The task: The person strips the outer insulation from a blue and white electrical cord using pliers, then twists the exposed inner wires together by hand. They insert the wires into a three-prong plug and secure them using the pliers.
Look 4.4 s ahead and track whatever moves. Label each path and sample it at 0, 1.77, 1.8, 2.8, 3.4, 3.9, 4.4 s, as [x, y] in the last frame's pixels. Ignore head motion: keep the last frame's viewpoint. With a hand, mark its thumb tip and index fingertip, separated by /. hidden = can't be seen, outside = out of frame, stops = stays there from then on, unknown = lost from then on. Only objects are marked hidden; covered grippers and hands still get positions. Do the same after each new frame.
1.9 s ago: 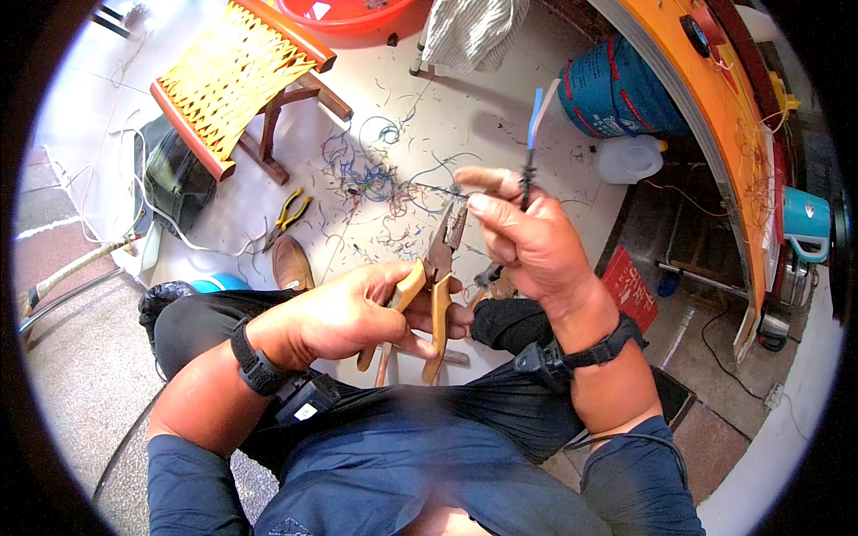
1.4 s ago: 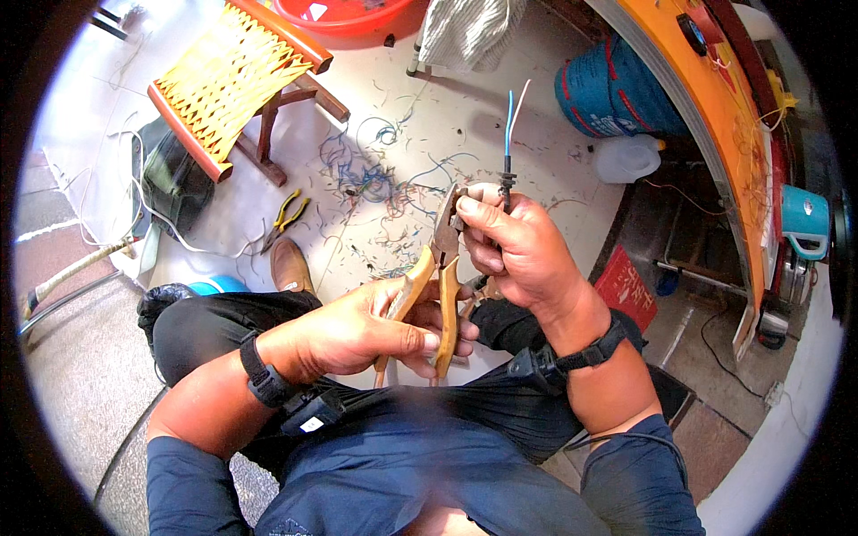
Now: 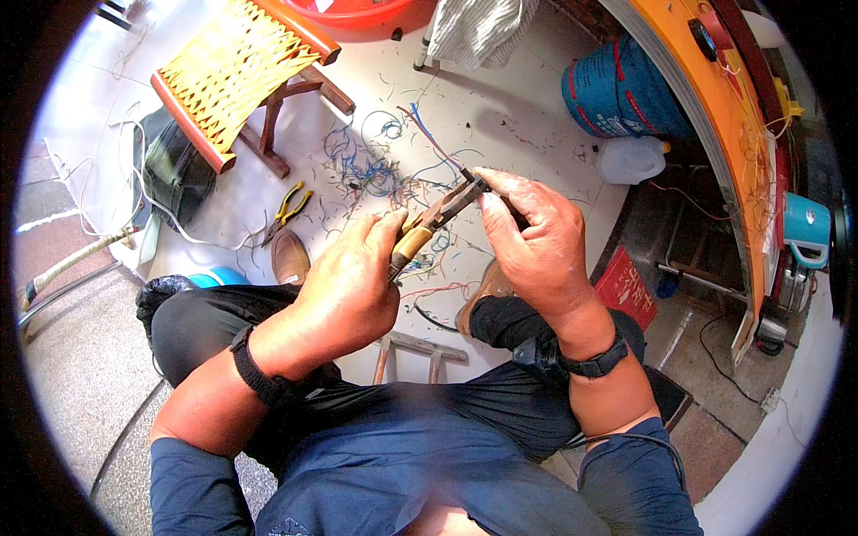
yellow-handled combination pliers: [421, 232] [433, 257] [433, 256] [430, 255] [436, 263] [438, 269] [442, 277]
black plug cord with blue and white wires: [499, 200] [521, 199] stops
left hand: [371, 276]/[401, 213] [406, 312]/[439, 278] [406, 309]/[437, 274] [402, 311]/[428, 284] [416, 324]/[436, 295] [443, 329]/[441, 301] [447, 340]/[447, 324]
right hand: [489, 199]/[483, 175] [504, 201]/[494, 177] [505, 199]/[495, 175] [494, 208]/[493, 180] [495, 210]/[495, 182] [502, 208]/[497, 184] [505, 203]/[492, 193]

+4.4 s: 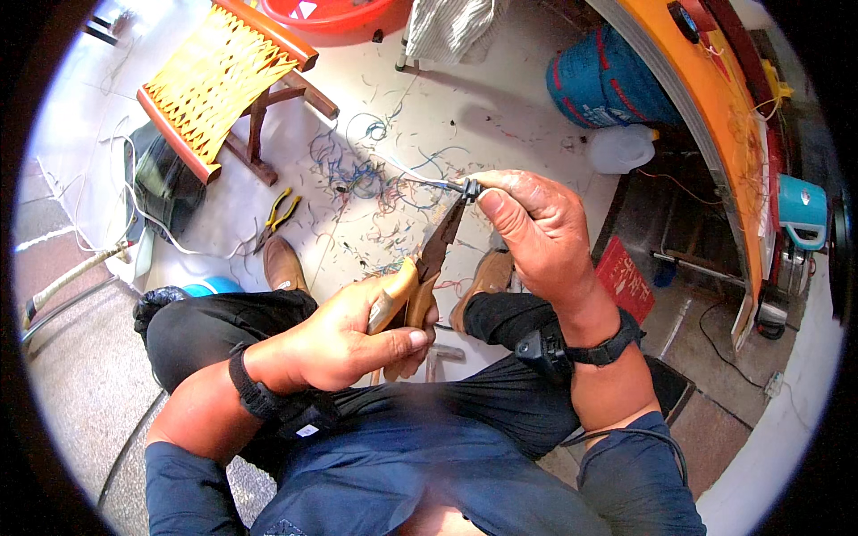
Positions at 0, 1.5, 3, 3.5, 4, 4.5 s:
yellow-handled combination pliers: [422, 275] [422, 270] [414, 287] [414, 265] [407, 246] [407, 245]
black plug cord with blue and white wires: [493, 196] [486, 191] [473, 201] [480, 183] [478, 191] [477, 198]
left hand: [430, 338]/[431, 322] [415, 342]/[446, 286] [416, 350]/[435, 333] [404, 317]/[422, 283] [384, 300]/[399, 269] [385, 297]/[397, 245]
right hand: [481, 197]/[469, 188] [475, 191]/[468, 171] [475, 193]/[448, 216] [474, 185]/[464, 191] [466, 198]/[463, 182] [463, 205]/[460, 178]

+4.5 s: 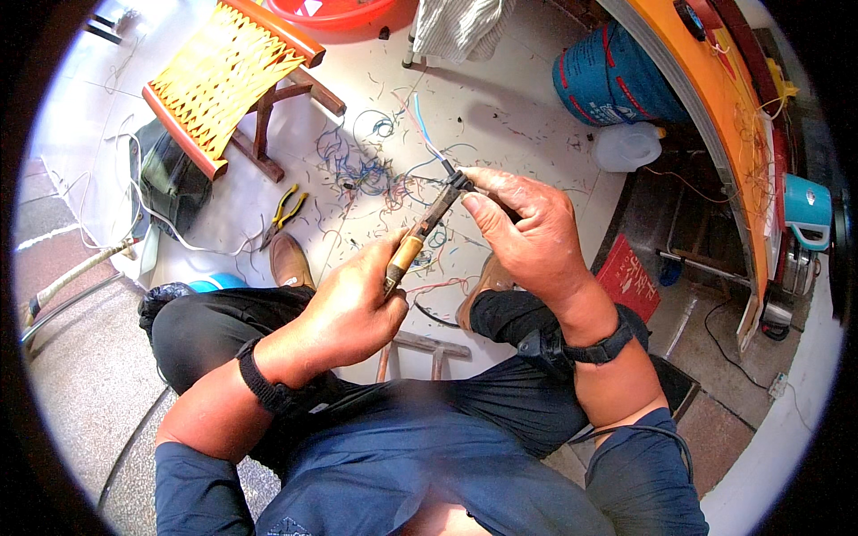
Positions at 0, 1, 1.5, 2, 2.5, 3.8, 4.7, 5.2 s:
yellow-handled combination pliers: [414, 241] [230, 84] [235, 99] [241, 105] stops
black plug cord with blue and white wires: [485, 194] [481, 190] [472, 197] [453, 227] [459, 333] [495, 222] [442, 218] [460, 202]
left hand: [392, 293]/[405, 242] [235, 102]/[217, 97] [228, 112]/[206, 104] [432, 247]/[452, 203] [440, 353]/[425, 336] [388, 269]/[387, 261] [449, 240]/[440, 249] [380, 150]/[410, 149]
right hand: [471, 201]/[468, 175] [487, 183]/[467, 208] [477, 190]/[464, 222] [457, 220]/[448, 245] [463, 347]/[482, 337] [512, 235]/[490, 239] [446, 226]/[441, 205] [555, 138]/[523, 166]

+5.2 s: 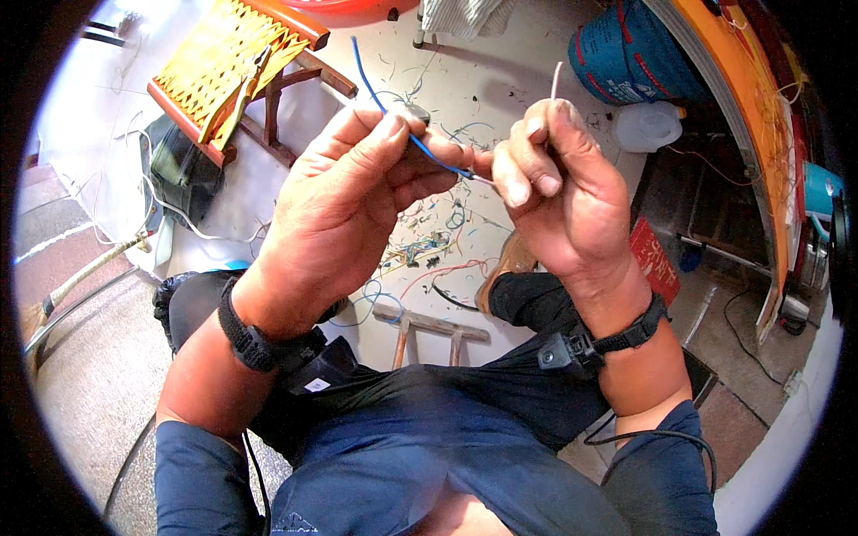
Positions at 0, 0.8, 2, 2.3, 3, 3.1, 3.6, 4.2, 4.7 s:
black plug cord with blue and white wires: [472, 176] [438, 165] [452, 167] [505, 183] [532, 178] [509, 172] [466, 128] [348, 136] [382, 179]
left hand: [384, 122]/[416, 120] [266, 91]/[293, 81] [405, 130]/[430, 135] [416, 174]/[430, 184] [486, 257]/[477, 247] [500, 278]/[489, 263] [445, 92]/[478, 96] [332, 105]/[357, 134] [357, 87]/[394, 97]
right hand: [573, 108]/[540, 137] [619, 129]/[600, 150] [475, 139]/[450, 147] [594, 80]/[568, 84] [626, 72]/[599, 67] [621, 71]/[595, 66] [568, 87]/[542, 87] [555, 178]/[531, 192] [408, 272]/[425, 241]

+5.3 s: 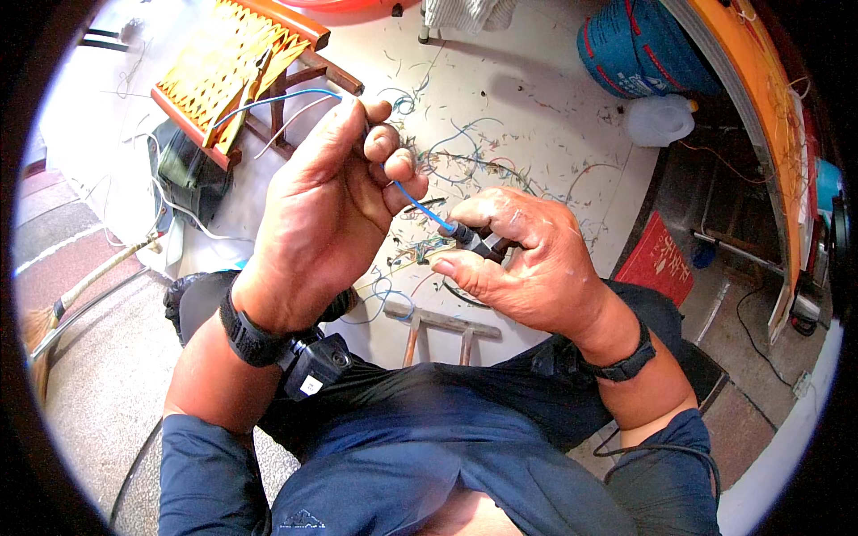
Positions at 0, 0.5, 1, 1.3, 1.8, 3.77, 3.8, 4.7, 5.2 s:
yellow-handled combination pliers: [247, 96] [247, 96] [247, 96] [247, 96] [247, 96] [278, 74] [284, 76] [446, 208] [452, 219]
black plug cord with blue and white wires: [399, 188] [405, 185] [418, 176] [428, 166] [428, 184] [515, 164] [515, 162] [516, 143] [527, 160]
left hand: [338, 101]/[387, 102] [336, 107]/[380, 108] [347, 116]/[387, 117] [342, 115]/[384, 118] [336, 110]/[377, 126] [267, 99]/[290, 90] [271, 100]/[302, 83] [434, 273]/[458, 234] [438, 278]/[454, 222]
right hand: [441, 265]/[448, 222] [450, 258]/[462, 213] [459, 236]/[485, 199] [468, 221]/[492, 191] [453, 231]/[479, 197] [527, 146]/[505, 110] [529, 143]/[506, 108] [526, 141]/[515, 113] [531, 141]/[507, 123]

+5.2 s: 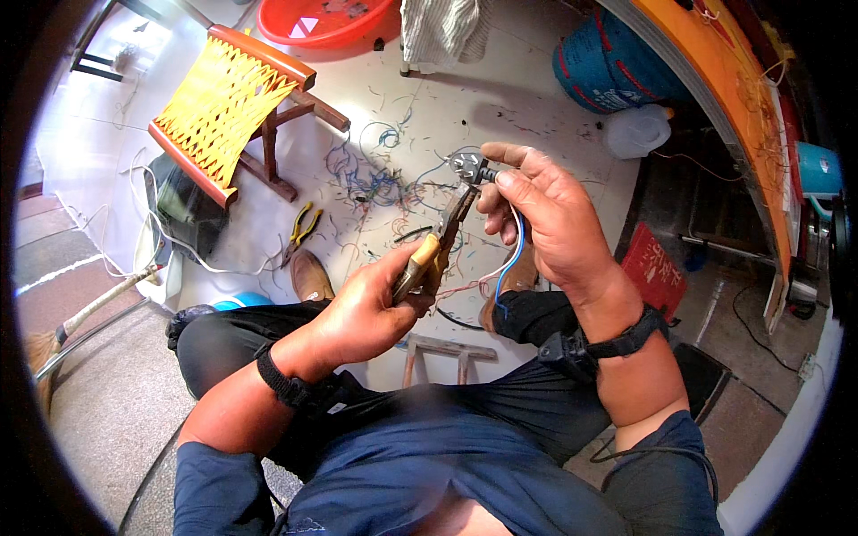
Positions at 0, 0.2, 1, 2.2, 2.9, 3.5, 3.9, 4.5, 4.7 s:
yellow-handled combination pliers: [436, 249] [438, 250] [434, 251] [434, 216] [443, 212] [467, 209] [471, 215] [472, 203] [484, 210]
black plug cord with blue and white wires: [501, 189] [495, 195] [504, 204] [461, 156] [466, 159] [488, 150] [492, 154] [491, 144] [503, 152]
left hand: [427, 303]/[439, 251] [425, 304]/[439, 253] [388, 294]/[424, 246] [406, 274]/[416, 191] [412, 254]/[416, 190] [432, 257]/[444, 195] [435, 270]/[456, 210] [434, 247]/[450, 189] [440, 252]/[460, 192]
right hand: [503, 172]/[482, 156] [495, 182]/[474, 159] [496, 222]/[496, 178] [509, 168]/[500, 158] [520, 133]/[495, 162] [541, 115]/[510, 149] [519, 137]/[509, 156] [539, 103]/[514, 126] [553, 108]/[526, 127]

